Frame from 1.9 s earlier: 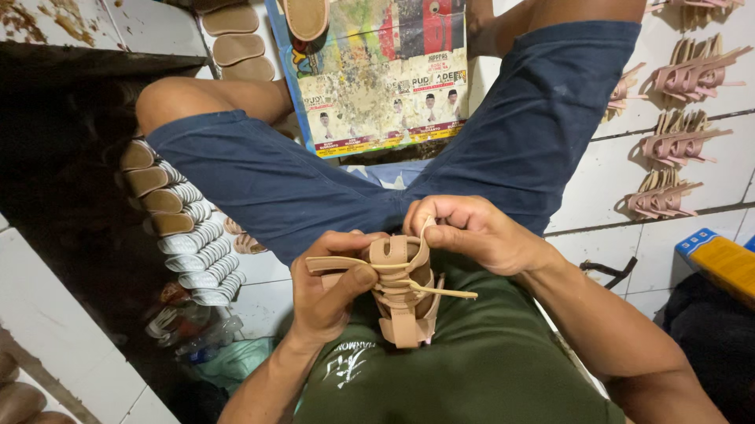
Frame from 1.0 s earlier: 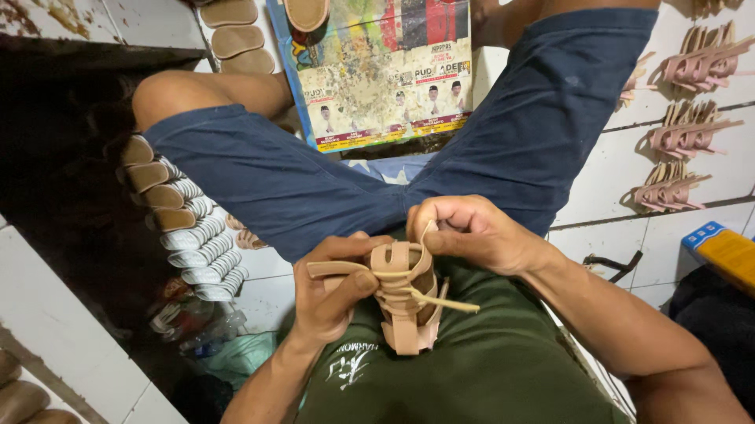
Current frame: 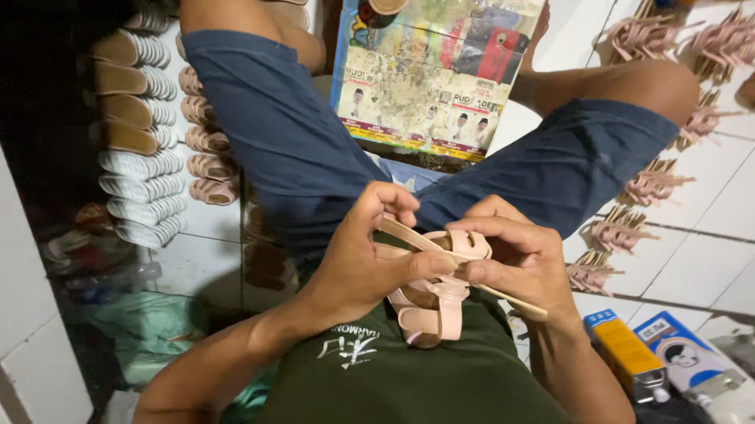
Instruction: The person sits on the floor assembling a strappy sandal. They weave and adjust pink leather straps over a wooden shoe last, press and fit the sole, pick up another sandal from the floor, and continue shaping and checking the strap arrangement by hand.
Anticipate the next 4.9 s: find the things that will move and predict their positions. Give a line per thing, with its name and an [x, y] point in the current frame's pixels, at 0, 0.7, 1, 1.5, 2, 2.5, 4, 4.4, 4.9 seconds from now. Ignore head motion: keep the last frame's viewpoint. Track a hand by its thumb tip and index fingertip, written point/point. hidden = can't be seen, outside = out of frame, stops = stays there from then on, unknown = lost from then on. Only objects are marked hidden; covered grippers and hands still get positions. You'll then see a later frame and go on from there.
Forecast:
pink strappy sandal on a wooden last: [441, 286] [443, 295] [445, 294] [438, 290] [445, 276] [427, 247] [405, 271] [431, 282] [480, 265]
left hand: [439, 264]/[419, 210] [423, 240]/[430, 245] [427, 241]/[433, 249] [429, 233]/[437, 239] [439, 217]/[456, 206] [422, 235]/[408, 202] [377, 254]/[379, 221] [414, 291]/[420, 225] [479, 239]/[468, 219]
right hand: [468, 274]/[456, 230] [474, 286]/[461, 243] [474, 282]/[460, 242] [464, 287]/[453, 242] [469, 273]/[472, 184] [497, 257]/[501, 220] [434, 236]/[424, 241] [446, 269]/[400, 160] [528, 252]/[499, 208]

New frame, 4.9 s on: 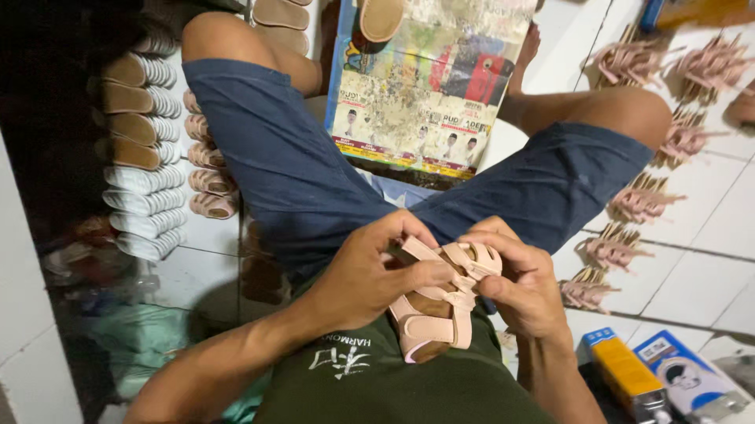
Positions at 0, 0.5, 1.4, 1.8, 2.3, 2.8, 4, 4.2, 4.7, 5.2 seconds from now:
pink strappy sandal on a wooden last: [444, 299] [442, 307] [467, 302] [472, 204] [489, 185] [492, 126] [474, 167] [482, 166] [475, 157] [499, 141]
left hand: [441, 275]/[433, 254] [423, 266]/[428, 270] [467, 317]/[505, 287] [466, 162]/[491, 143] [505, 174]/[504, 125] [466, 114]/[468, 86] [451, 145]/[453, 117] [455, 166]/[460, 126] [457, 149]/[458, 122] [485, 199]/[478, 117]
right hand: [488, 287]/[465, 241] [497, 296]/[469, 256] [481, 284]/[511, 215] [485, 203]/[444, 196] [511, 182]/[470, 177] [498, 177]/[542, 146] [483, 223]/[529, 180] [493, 227]/[528, 172] [490, 199]/[521, 155] [509, 185]/[541, 160]

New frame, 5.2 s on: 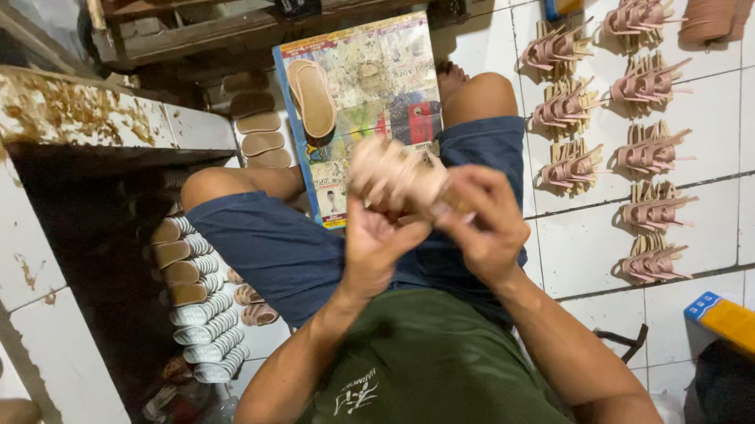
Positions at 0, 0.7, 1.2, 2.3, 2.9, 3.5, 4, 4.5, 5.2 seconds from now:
pink strappy sandal on a wooden last: [407, 183] [408, 163] [403, 178] [449, 114] [511, 105] [500, 146] [495, 151] stops
left hand: [413, 230]/[383, 173] [401, 172]/[411, 145] [397, 175]/[408, 158] [460, 175]/[432, 138] [493, 161]/[466, 143] [499, 162]/[488, 134] [491, 154]/[481, 142] [490, 153]/[484, 143] [489, 157]/[477, 148]
right hand: [437, 210]/[449, 181] [444, 211]/[467, 170] [430, 197]/[424, 173] [492, 152]/[490, 121] [501, 160]/[496, 148] [512, 153]/[520, 140] [502, 144]/[503, 125] [504, 143]/[514, 133] [507, 132]/[508, 141]

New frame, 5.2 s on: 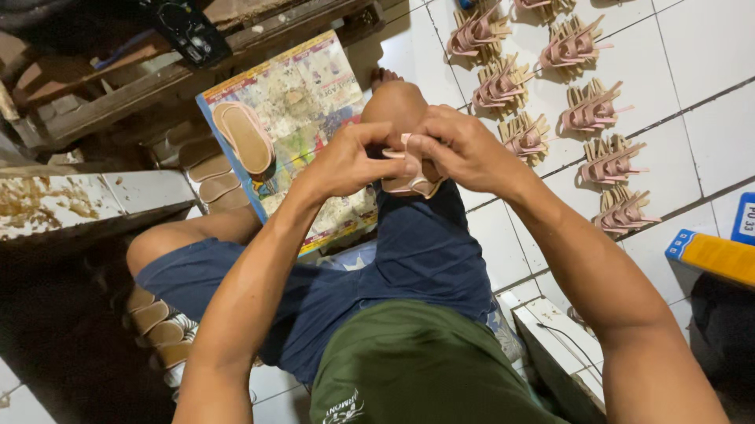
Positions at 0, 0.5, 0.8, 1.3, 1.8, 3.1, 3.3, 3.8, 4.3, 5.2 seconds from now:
pink strappy sandal on a wooden last: [412, 166] [411, 163] [412, 162] [424, 170] [434, 196] [407, 157] [398, 148] [404, 171] [437, 162] [427, 184]
left hand: [407, 169]/[397, 162] [406, 169]/[401, 157] [407, 167]/[400, 158] [418, 192]/[399, 176] [418, 221]/[410, 205] [352, 200]/[395, 189] [347, 190]/[396, 175] [369, 188]/[419, 183] [415, 196]/[395, 185] [423, 206]/[403, 197]
right hand: [414, 143]/[421, 150] [411, 157]/[419, 149] [416, 158]/[424, 148] [416, 180]/[422, 121] [428, 219]/[436, 182] [394, 112]/[384, 124] [387, 102]/[378, 118] [389, 140]/[410, 142] [444, 183]/[433, 107] [441, 195]/[433, 182]

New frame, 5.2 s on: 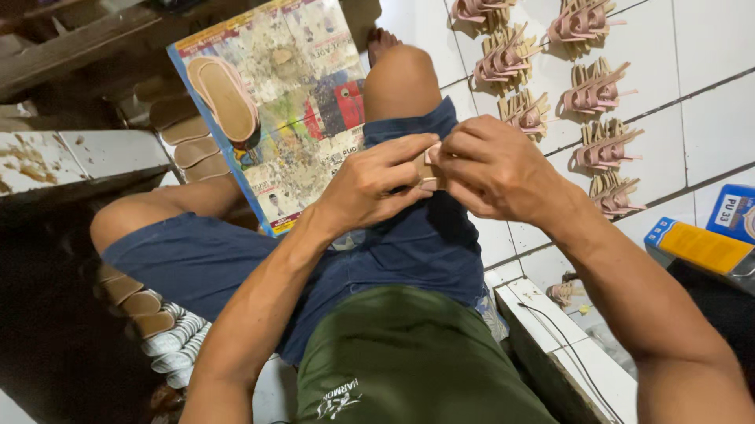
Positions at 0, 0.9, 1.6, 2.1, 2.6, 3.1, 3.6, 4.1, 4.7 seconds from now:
pink strappy sandal on a wooden last: [432, 168] [440, 135] [383, 122] [353, 166] [348, 241] [351, 266] [345, 250] [269, 172] [300, 193]
left hand: [425, 192]/[405, 181] [421, 181]/[393, 160] [369, 175]/[338, 80] [338, 183]/[328, 128] [330, 235]/[332, 210] [342, 250]/[348, 240] [325, 230]/[338, 210] [215, 170]/[272, 132] [246, 178]/[294, 158]
right hand: [446, 181]/[439, 168] [526, 89]/[529, 47] [395, 155]/[390, 101] [374, 166]/[356, 122] [356, 218]/[339, 197] [355, 264]/[339, 225] [354, 257]/[340, 216] [345, 224]/[338, 199] [345, 231]/[348, 248]

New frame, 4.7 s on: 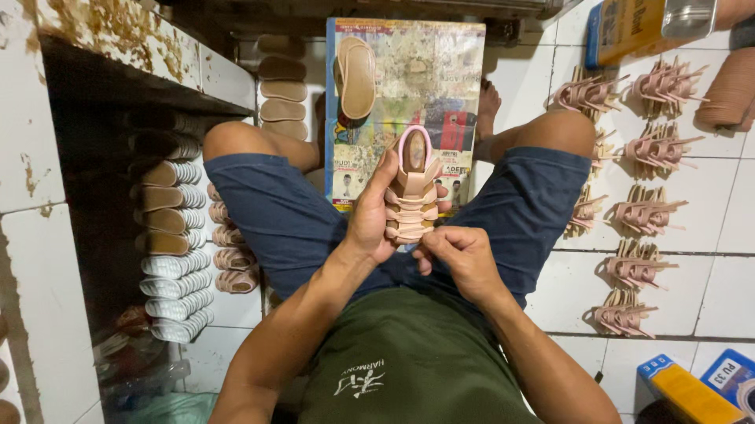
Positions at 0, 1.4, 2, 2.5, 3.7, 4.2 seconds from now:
pink strappy sandal on a wooden last: [412, 187] [427, 223] [398, 190] [350, 259] hidden [182, 338]
left hand: [384, 155]/[424, 156] [408, 184]/[449, 202] [369, 156]/[420, 162] [340, 294]/[351, 225] [236, 280]/[236, 295] [217, 290]/[212, 282]
right hand: [430, 237]/[422, 254] [466, 185]/[443, 177] [418, 216]/[404, 235] [392, 233]/[405, 248] [403, 201]/[401, 203] [364, 164]/[365, 156]

